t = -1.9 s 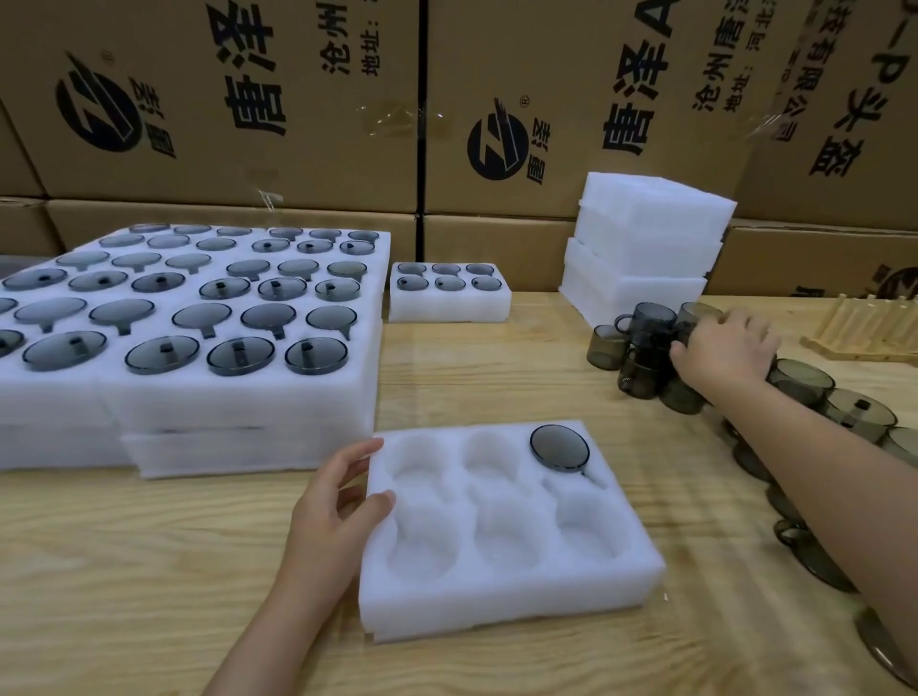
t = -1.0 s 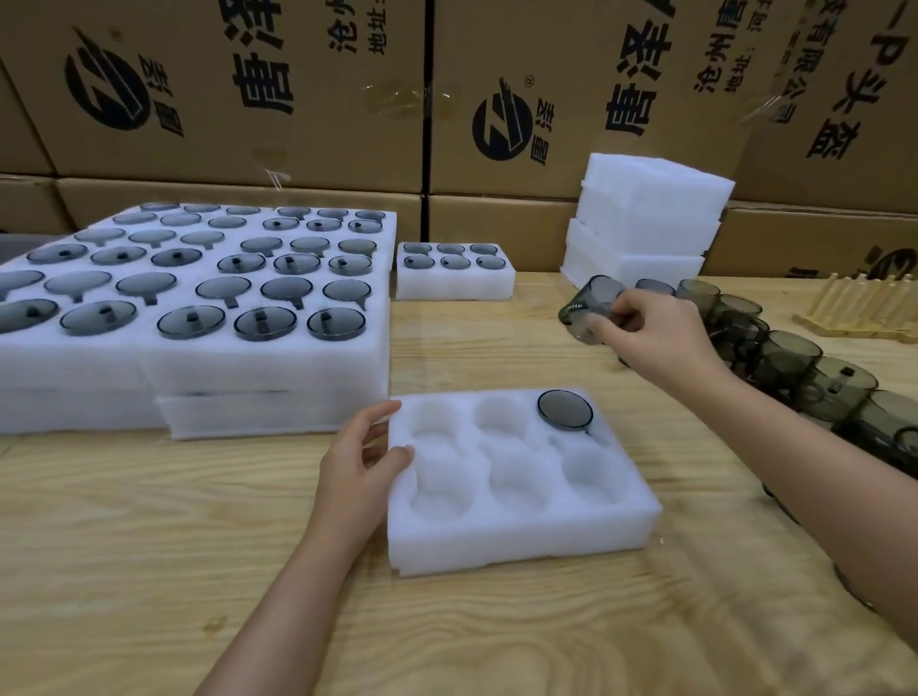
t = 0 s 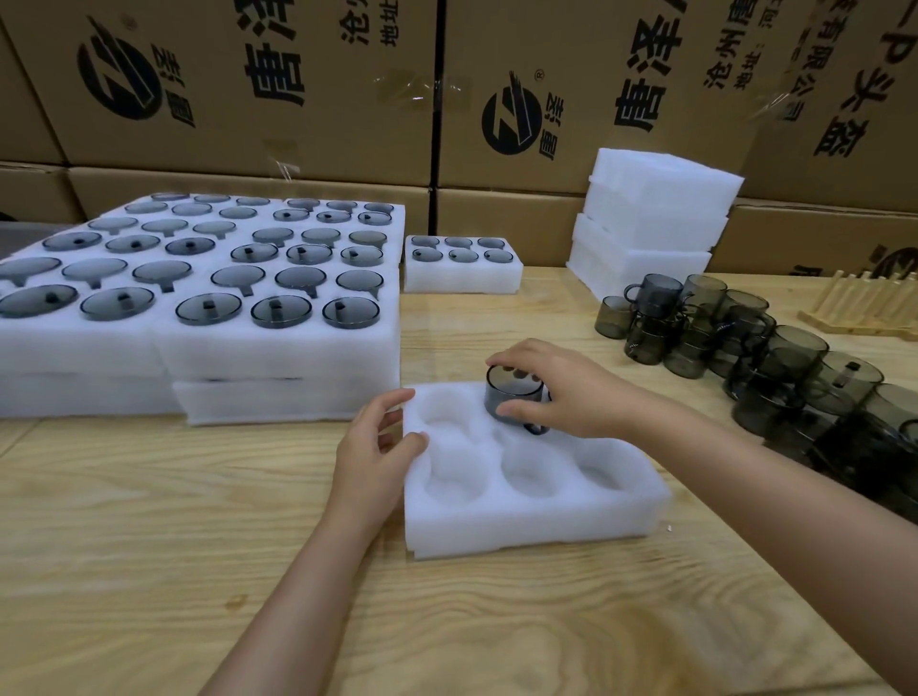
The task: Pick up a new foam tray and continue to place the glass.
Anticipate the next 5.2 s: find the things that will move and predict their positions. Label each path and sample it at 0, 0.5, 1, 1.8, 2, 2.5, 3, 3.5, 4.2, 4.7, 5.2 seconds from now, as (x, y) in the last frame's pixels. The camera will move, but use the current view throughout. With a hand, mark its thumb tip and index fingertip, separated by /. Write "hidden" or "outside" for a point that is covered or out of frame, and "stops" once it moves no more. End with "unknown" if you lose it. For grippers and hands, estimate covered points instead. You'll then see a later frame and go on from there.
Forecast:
smoked glass mug: (744, 310) (744, 310) (744, 310) (737, 308) (717, 307) (459, 367) (450, 390) (448, 399) stops
smoked glass mug: (658, 294) (658, 294) (658, 294) (658, 294) (658, 294) (658, 294) (658, 294) (658, 294) (658, 294) (653, 291) (639, 287)
left hand: (423, 439)/(422, 393) (424, 438)/(423, 393) (430, 437)/(423, 394) (422, 442)/(423, 397) (423, 440)/(421, 395) (410, 403)/(414, 368) (414, 402)/(424, 361) (422, 408)/(439, 378) (417, 416)/(439, 389) stops
right hand: (495, 405)/(482, 359) (499, 430)/(485, 373) (606, 323)/(617, 311) (734, 314)/(726, 330) (707, 297)/(708, 310) (462, 363)/(479, 371) (450, 387)/(462, 396) (430, 416)/(438, 383) (591, 313)/(599, 294) (652, 305)/(662, 278) (637, 296)/(640, 297)

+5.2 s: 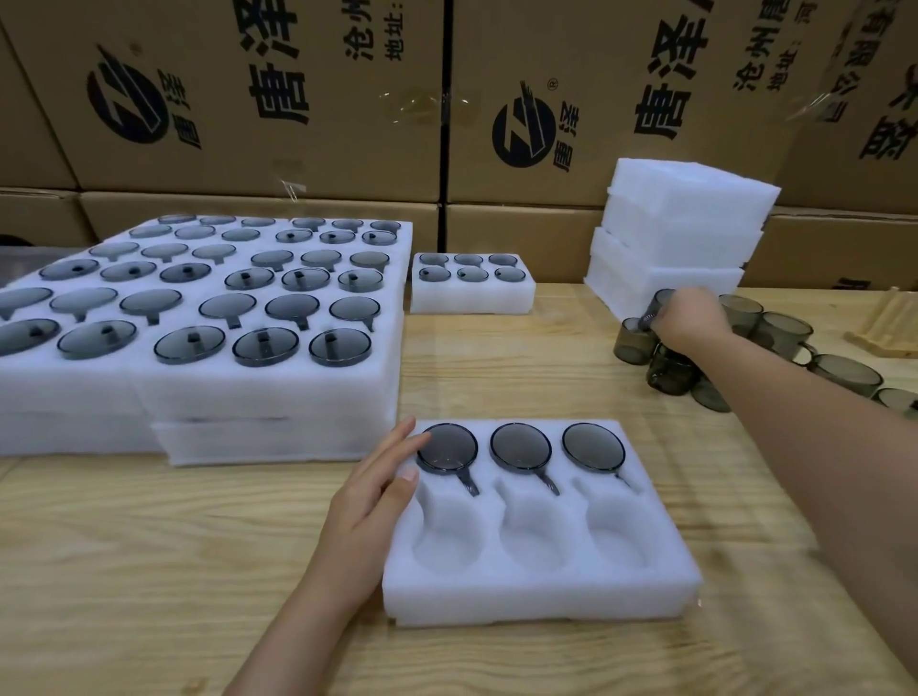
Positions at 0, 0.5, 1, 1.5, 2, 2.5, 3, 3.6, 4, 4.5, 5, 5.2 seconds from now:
smoked glass mug: (661, 311) (622, 382) (651, 490) (618, 525) (618, 527) (625, 520) stops
smoked glass mug: (841, 380) (841, 380) (841, 380) (841, 380) (841, 380) (841, 380) (828, 384) (756, 335) (546, 497) (529, 521) stops
left hand: (411, 469)/(432, 435) (417, 470)/(432, 436) (420, 475)/(432, 437) (427, 501)/(436, 439) (426, 500)/(436, 440) (420, 493)/(430, 436) (423, 500)/(434, 440) (425, 497)/(432, 439) (422, 491)/(432, 438) stops
right hand: (660, 320)/(662, 321) (632, 391)/(623, 386) (650, 424)/(675, 438) (608, 447)/(605, 494) (559, 495)/(591, 428) (601, 440)/(622, 388) (808, 391)/(832, 368) (715, 344)/(768, 313) (515, 448)/(531, 440) (503, 478)/(542, 491) (471, 507)/(481, 416) (463, 529)/(476, 427)

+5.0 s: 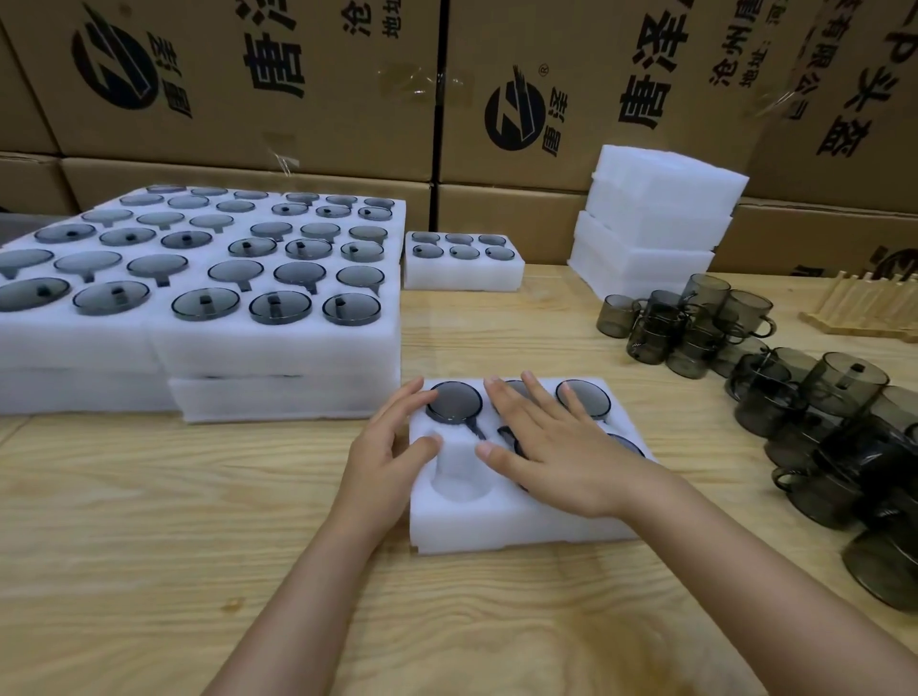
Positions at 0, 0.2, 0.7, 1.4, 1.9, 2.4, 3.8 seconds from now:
smoked glass mug: (650, 340) (650, 340) (650, 340) (646, 342) (619, 366) (460, 379) (450, 436)
left hand: (430, 440)/(441, 390) (430, 438)/(442, 392) (539, 508)/(517, 473) (464, 434)/(461, 383) (344, 407)/(362, 396) (479, 442)/(428, 355) (435, 437)/(446, 398)
right hand: (481, 446)/(485, 372) (474, 465)/(481, 382) (501, 416)/(494, 382) (647, 348)/(652, 325) (612, 342)/(625, 354) (451, 361)/(471, 380) (413, 448)/(434, 405)

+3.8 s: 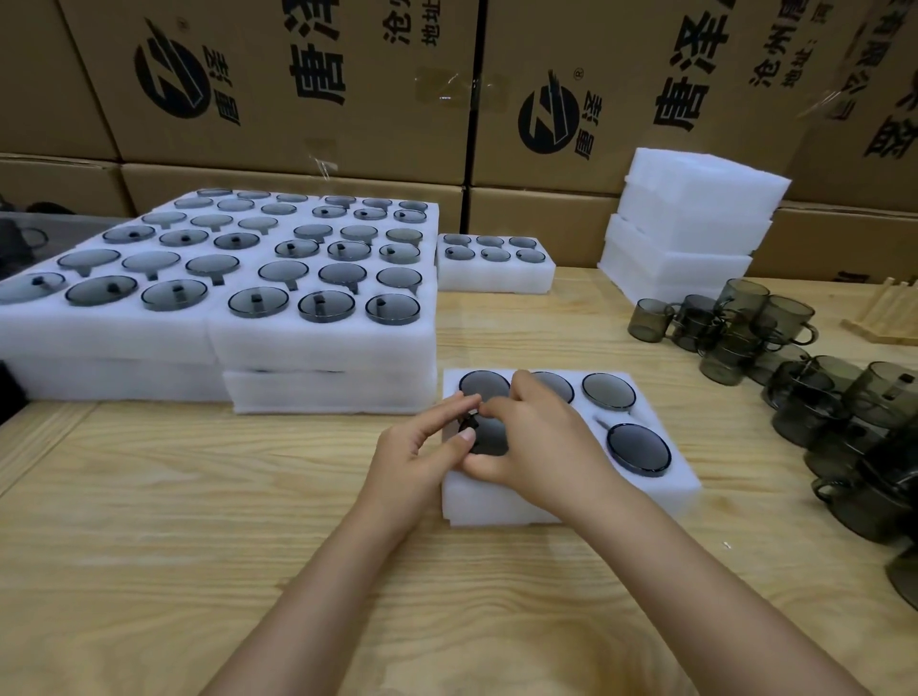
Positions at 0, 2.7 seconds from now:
white foam tray: (567, 448) (501, 301)
smoked glass mug: (549, 387) (499, 272)
smoked glass mug: (483, 385) (462, 268)
smoked glass mug: (638, 449) (548, 292)
smoked glass mug: (486, 433) (463, 289)
left hand: (473, 434)/(484, 397) (520, 508)/(543, 518)
right hand: (452, 443)/(470, 403) (501, 313)/(504, 292)

